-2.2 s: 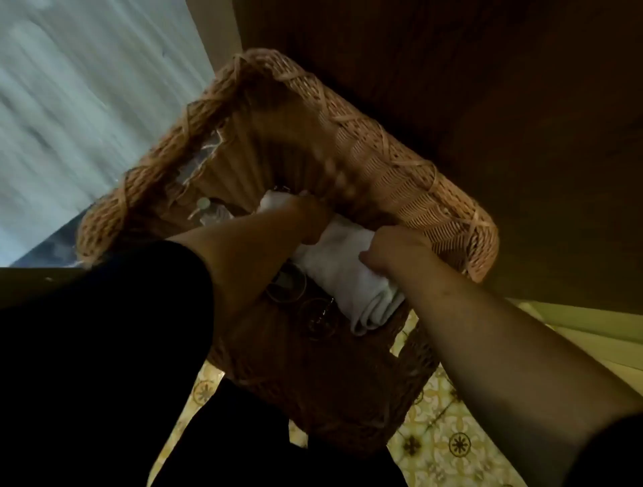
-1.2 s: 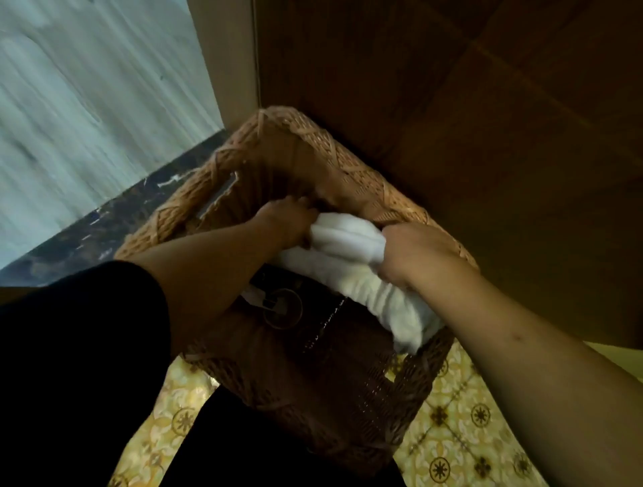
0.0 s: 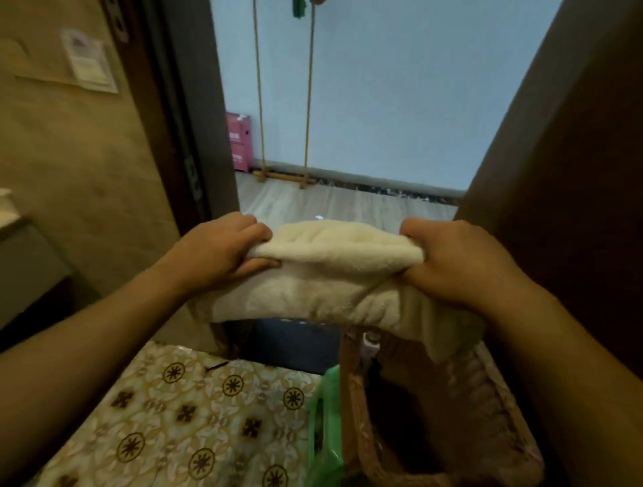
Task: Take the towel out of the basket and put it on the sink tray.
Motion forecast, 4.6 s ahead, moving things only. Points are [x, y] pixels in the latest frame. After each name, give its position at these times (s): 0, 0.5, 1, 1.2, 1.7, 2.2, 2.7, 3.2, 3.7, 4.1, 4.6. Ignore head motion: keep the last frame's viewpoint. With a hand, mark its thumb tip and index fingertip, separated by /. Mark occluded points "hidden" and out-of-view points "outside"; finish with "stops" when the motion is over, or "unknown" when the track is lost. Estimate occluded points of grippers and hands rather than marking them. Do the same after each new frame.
white folded towel: [337, 276] outside outside outside outside outside outside outside outside outside outside
left hand: [278, 262]/[270, 245] outside outside outside outside outside outside outside outside outside [30, 223]/[33, 223]
right hand: [396, 264]/[401, 249] outside outside outside outside outside outside outside outside outside [53, 227]/[68, 230]

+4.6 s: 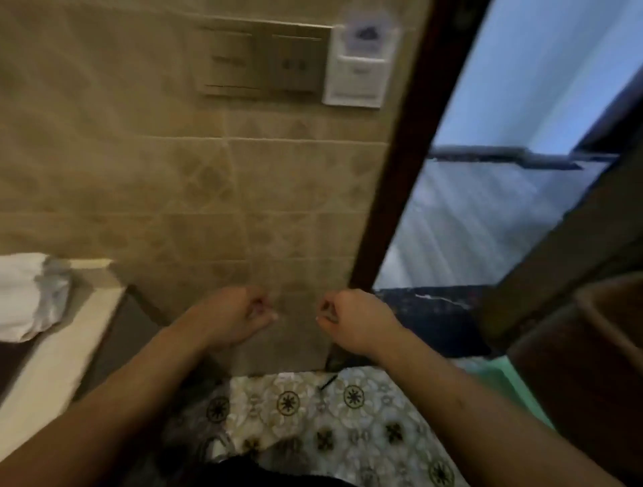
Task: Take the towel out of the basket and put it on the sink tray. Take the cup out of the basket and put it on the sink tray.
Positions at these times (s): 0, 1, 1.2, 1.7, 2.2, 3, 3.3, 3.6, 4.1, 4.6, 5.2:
clear plastic cup with toothbrush packet: hidden hidden hidden [606, 403] [606, 403] [618, 400] outside outside outside outside outside
empty clear plastic cup: hidden hidden hidden [624, 443] [624, 443] outside outside outside outside outside outside
left hand: [277, 315]/[268, 313] outside outside outside [626, 403]/[615, 400] [623, 389]/[611, 387] outside outside outside outside outside
right hand: [316, 314]/[322, 312] outside outside outside [642, 424]/[637, 428] outside outside outside outside [482, 459]/[495, 462] outside

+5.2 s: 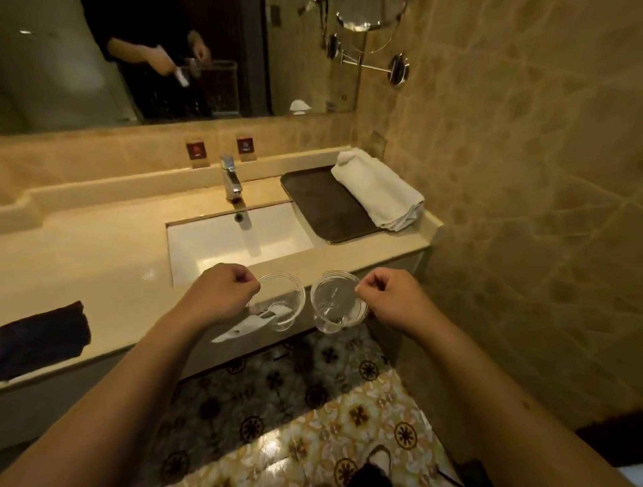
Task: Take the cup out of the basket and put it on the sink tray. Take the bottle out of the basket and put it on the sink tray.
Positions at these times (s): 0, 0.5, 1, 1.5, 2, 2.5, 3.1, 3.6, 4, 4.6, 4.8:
clear plastic cup with toothbrush packet: [277, 300] [306, 213] [308, 172] stops
empty clear plastic cup: [338, 300] [358, 219] [346, 190] [322, 177] [313, 181] stops
left hand: [257, 284]/[258, 294] [295, 202]/[296, 208] [298, 165]/[299, 170] [296, 159]/[294, 165] [296, 162]/[294, 168] [294, 160]/[294, 165] [318, 185]/[313, 187] [439, 270]/[432, 265] outside unknown
right hand: [358, 288]/[362, 298] [373, 208]/[374, 213] [359, 180]/[357, 183] [333, 169]/[332, 173] [323, 173]/[321, 176] [323, 169]/[322, 176] [347, 183]/[351, 188] [470, 294]/[475, 305] outside unknown

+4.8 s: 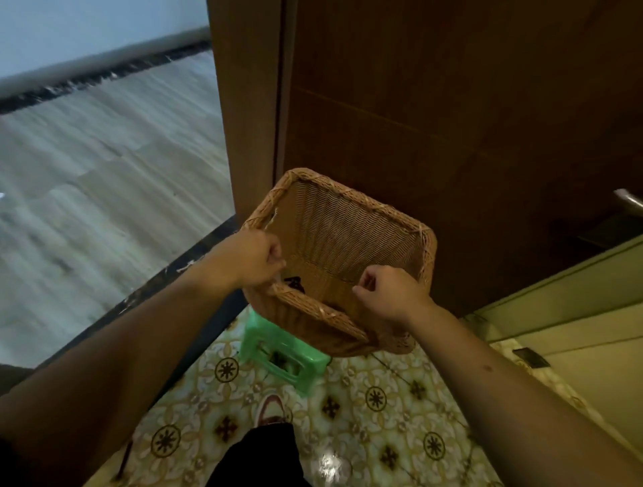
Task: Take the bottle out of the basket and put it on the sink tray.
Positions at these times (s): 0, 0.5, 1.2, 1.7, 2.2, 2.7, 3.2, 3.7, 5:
white pump bottle: hidden [279, 272] [286, 276] [303, 213] [17, 422] hidden hidden hidden hidden
dark pump bottle with white label: [293, 285] [293, 285] [301, 279] [339, 212] [184, 288] hidden hidden hidden hidden
left hand: [284, 262]/[276, 263] [283, 252]/[285, 244] [279, 261]/[278, 257] [289, 193]/[276, 187] outside unknown
right hand: [353, 286]/[361, 291] [321, 272]/[325, 271] [301, 279]/[299, 275] [315, 203]/[319, 199] [106, 266]/[86, 250] unknown

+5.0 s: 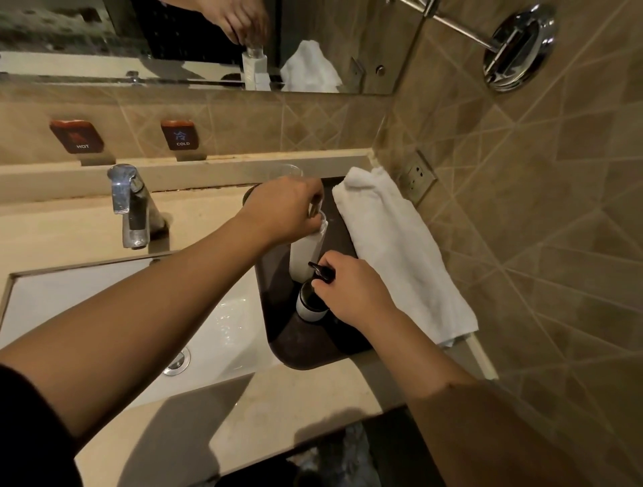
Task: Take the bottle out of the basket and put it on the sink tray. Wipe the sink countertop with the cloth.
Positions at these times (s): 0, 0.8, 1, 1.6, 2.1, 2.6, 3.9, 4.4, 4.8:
left hand: [321, 214]/[315, 199] [285, 261]/[273, 242] [245, 341]/[229, 318] outside outside outside outside outside outside
right hand: [314, 279]/[319, 266] [328, 295]/[335, 267] [329, 333]/[334, 317] outside outside outside outside outside outside

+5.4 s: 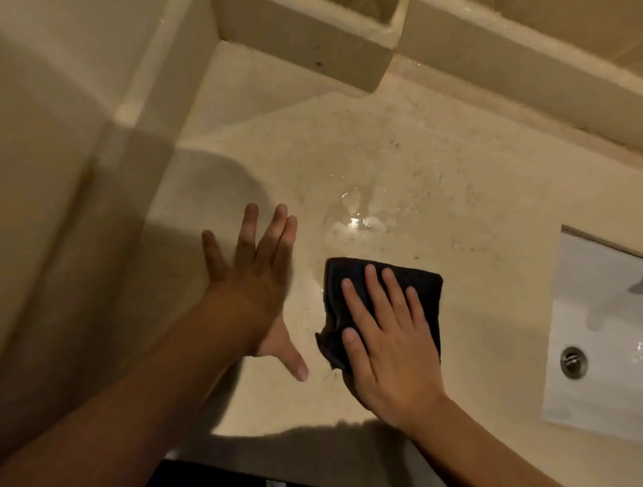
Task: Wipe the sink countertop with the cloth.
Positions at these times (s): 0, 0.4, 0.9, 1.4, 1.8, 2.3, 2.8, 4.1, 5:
dark navy cloth: [382, 313] [356, 226] [496, 335] [342, 258] [385, 183] [482, 308] [338, 222] [418, 251] [390, 303]
left hand: [316, 382]/[288, 217] [316, 378]/[287, 215] [326, 370]/[291, 214] [326, 369]/[272, 207] unknown
right hand: [350, 324]/[351, 278] [326, 232]/[330, 192] [468, 339]/[484, 300] [300, 269]/[302, 223] [360, 185]/[363, 149] [456, 313]/[463, 275] [312, 227]/[304, 191] [384, 237]/[389, 219] [360, 291]/[364, 266]

